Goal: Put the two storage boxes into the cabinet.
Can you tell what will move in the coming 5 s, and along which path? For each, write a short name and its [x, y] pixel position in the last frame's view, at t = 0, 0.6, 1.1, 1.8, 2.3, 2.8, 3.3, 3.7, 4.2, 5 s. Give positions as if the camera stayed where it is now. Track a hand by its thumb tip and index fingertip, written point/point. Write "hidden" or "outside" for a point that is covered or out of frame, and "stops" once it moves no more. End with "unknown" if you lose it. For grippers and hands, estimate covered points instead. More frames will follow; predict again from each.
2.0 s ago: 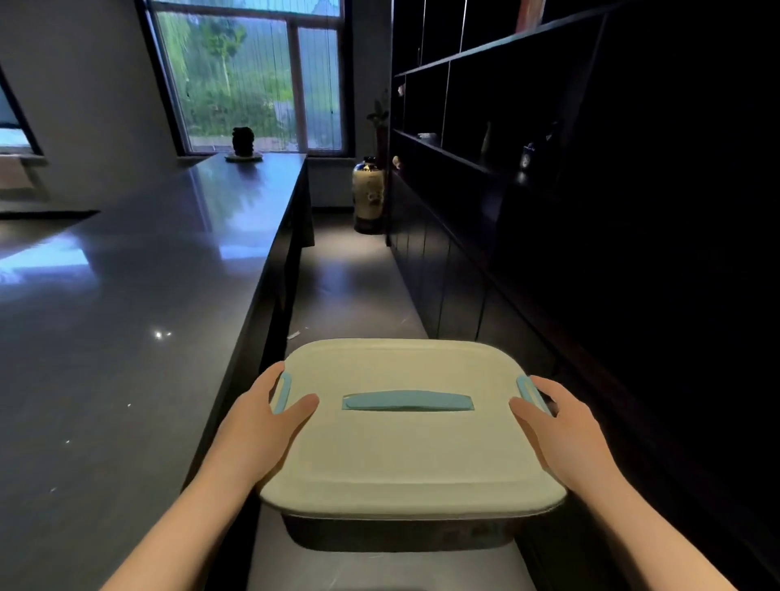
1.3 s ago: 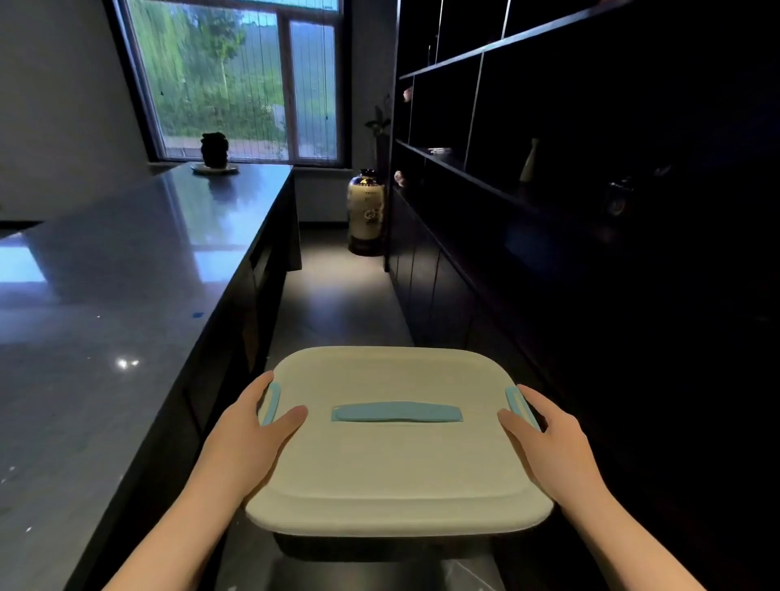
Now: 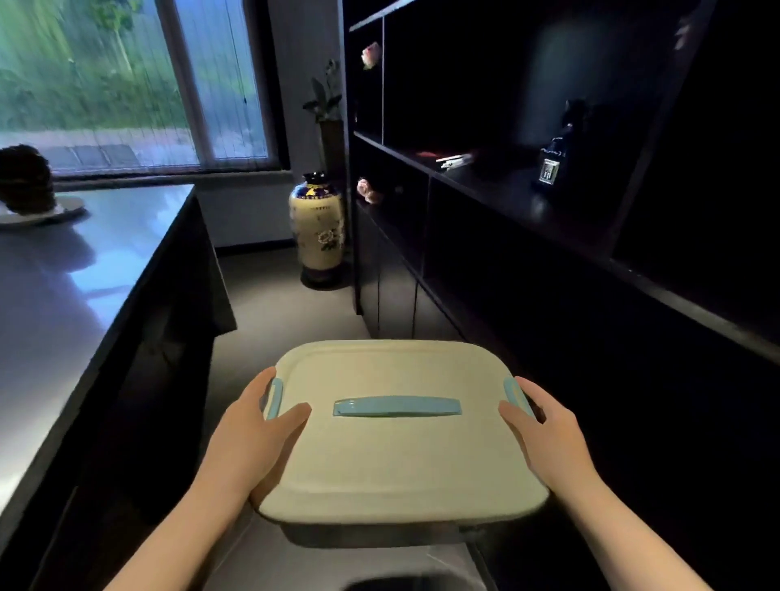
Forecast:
blue storage box with cream lid: [400, 439] [469, 314] [487, 302] [474, 263] hidden hidden hidden hidden hidden hidden
left hand: [306, 400]/[275, 362] [423, 280]/[414, 260] [463, 270]/[459, 258] [479, 287]/[497, 277] outside unknown
right hand: [500, 403]/[508, 378] [520, 319]/[551, 313] [526, 314]/[566, 323] [499, 323]/[528, 332] outside unknown

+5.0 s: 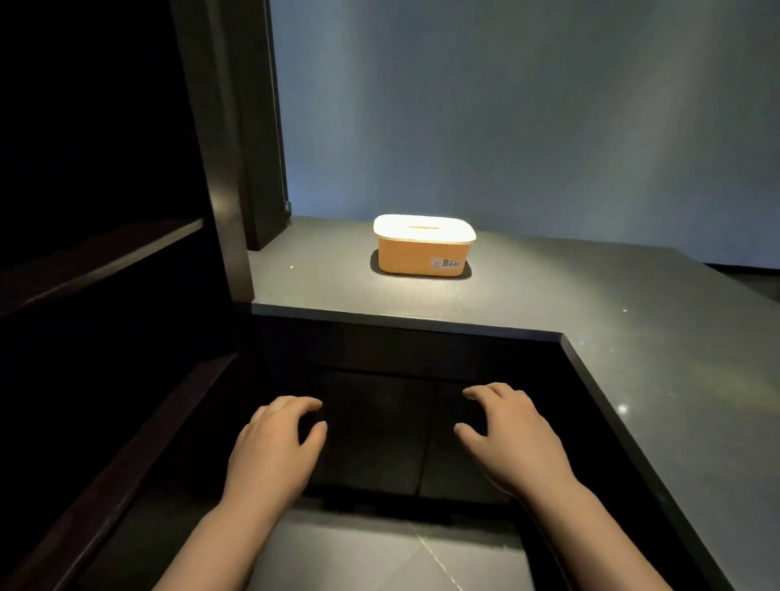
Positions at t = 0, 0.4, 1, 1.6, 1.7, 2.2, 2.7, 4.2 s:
orange storage box with cream lid: [423, 245] [423, 245] [424, 239] [423, 248] [419, 251] [351, 276] [205, 490] hidden
left hand: [324, 417]/[323, 395] [371, 265]/[370, 255] [390, 227]/[382, 215] [385, 225]/[377, 219] [381, 229]/[370, 222] [303, 262]/[280, 254] outside unknown
right hand: [454, 415]/[461, 379] [448, 282]/[456, 267] [454, 229]/[459, 223] [453, 228]/[458, 225] [449, 231]/[453, 226] [382, 236]/[372, 231] [214, 364]/[185, 363] unknown

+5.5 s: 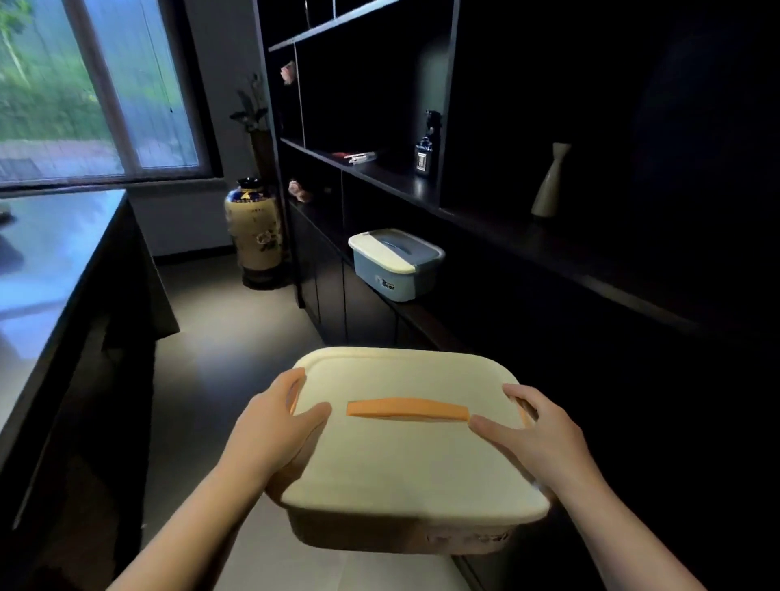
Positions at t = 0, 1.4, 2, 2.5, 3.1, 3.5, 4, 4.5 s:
orange storage box with cream lid: [407, 445] [464, 310] [471, 295] [459, 301] stops
dark cabinet door: [417, 338] [417, 338] [417, 338] [415, 354] [395, 349] [371, 375] [361, 421] [374, 436]
left hand: [327, 398]/[302, 362] [421, 293]/[432, 294] [415, 289]/[427, 281] [368, 335]/[382, 330] [361, 356]/[377, 347] [320, 388]/[325, 384] [302, 479]/[338, 471] [334, 434]/[362, 431]
right hand: [471, 421]/[499, 383] [438, 308]/[459, 314] [438, 305]/[450, 300] [382, 336]/[404, 320] [360, 345]/[380, 333] [327, 367]/[332, 373] [312, 478]/[346, 456] [343, 498]/[379, 488]

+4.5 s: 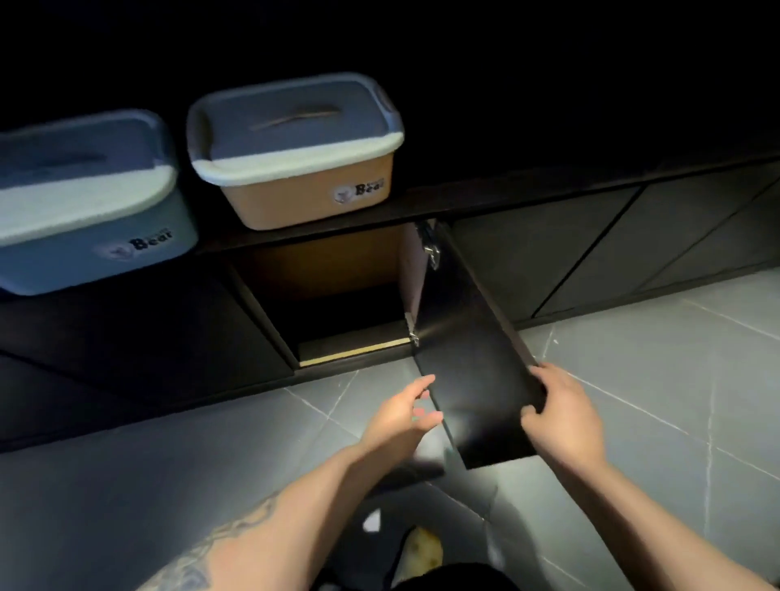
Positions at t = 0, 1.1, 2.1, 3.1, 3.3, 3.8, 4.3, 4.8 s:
blue storage box with cream lid: [85, 201] [85, 201] [85, 201] [85, 201] [70, 201] [90, 205] [56, 296] [169, 387]
dark cabinet door: [146, 347] [120, 350] outside outside stops
left hand: [440, 413]/[435, 374] [165, 335]/[165, 295] outside outside outside outside outside [93, 404]/[65, 380]
right hand: [532, 413]/[523, 369] [218, 306]/[216, 311] outside [55, 186]/[53, 156] [119, 170]/[130, 141] [137, 166]/[159, 141] [103, 271]/[128, 234] [208, 366]/[218, 343]

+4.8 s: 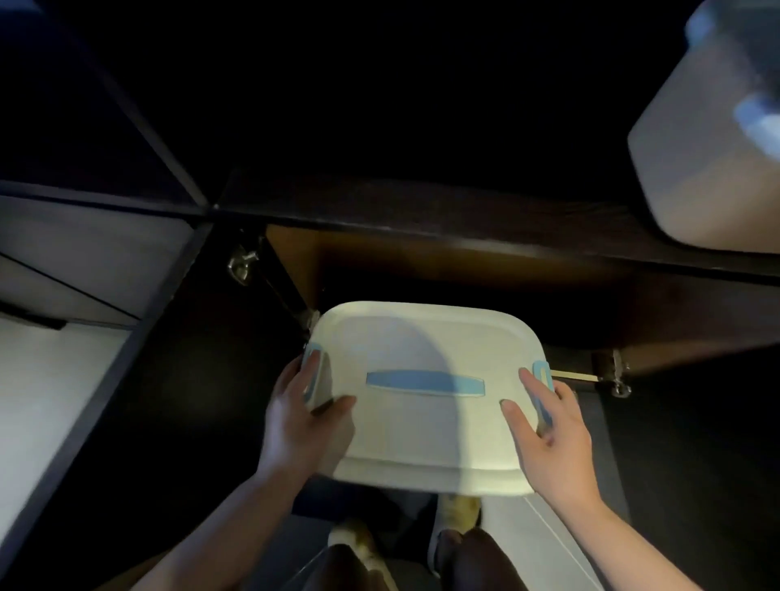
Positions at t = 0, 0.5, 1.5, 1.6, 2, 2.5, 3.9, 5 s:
blue storage box with cream lid: [427, 396] [409, 327] [411, 306] stops
orange storage box with cream lid: [717, 140] [717, 140] [717, 140] [717, 140] [717, 140] [661, 171] [637, 466] [553, 343]
left hand: [350, 395]/[317, 345] [373, 330]/[357, 311] [383, 346]/[376, 326] [389, 344]/[383, 320] [551, 331]/[558, 289] outside [581, 465]/[544, 399] [529, 360]/[522, 333]
right hand: [508, 402]/[519, 368] [435, 340]/[454, 320] [430, 358]/[447, 330] [439, 360]/[458, 328] [626, 377]/[651, 326] outside outside/[777, 472] [536, 360]/[539, 336]

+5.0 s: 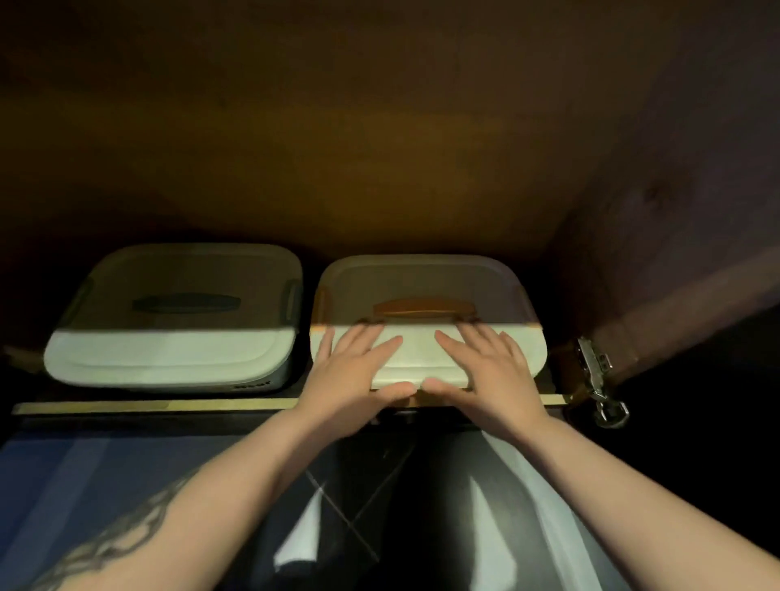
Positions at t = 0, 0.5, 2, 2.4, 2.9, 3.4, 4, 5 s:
orange storage box with cream lid: [427, 319] [238, 223] stops
left hand: [413, 379]/[401, 329] [393, 381]/[389, 339] unknown
right hand: [426, 377]/[437, 332] [429, 389]/[435, 348] unknown

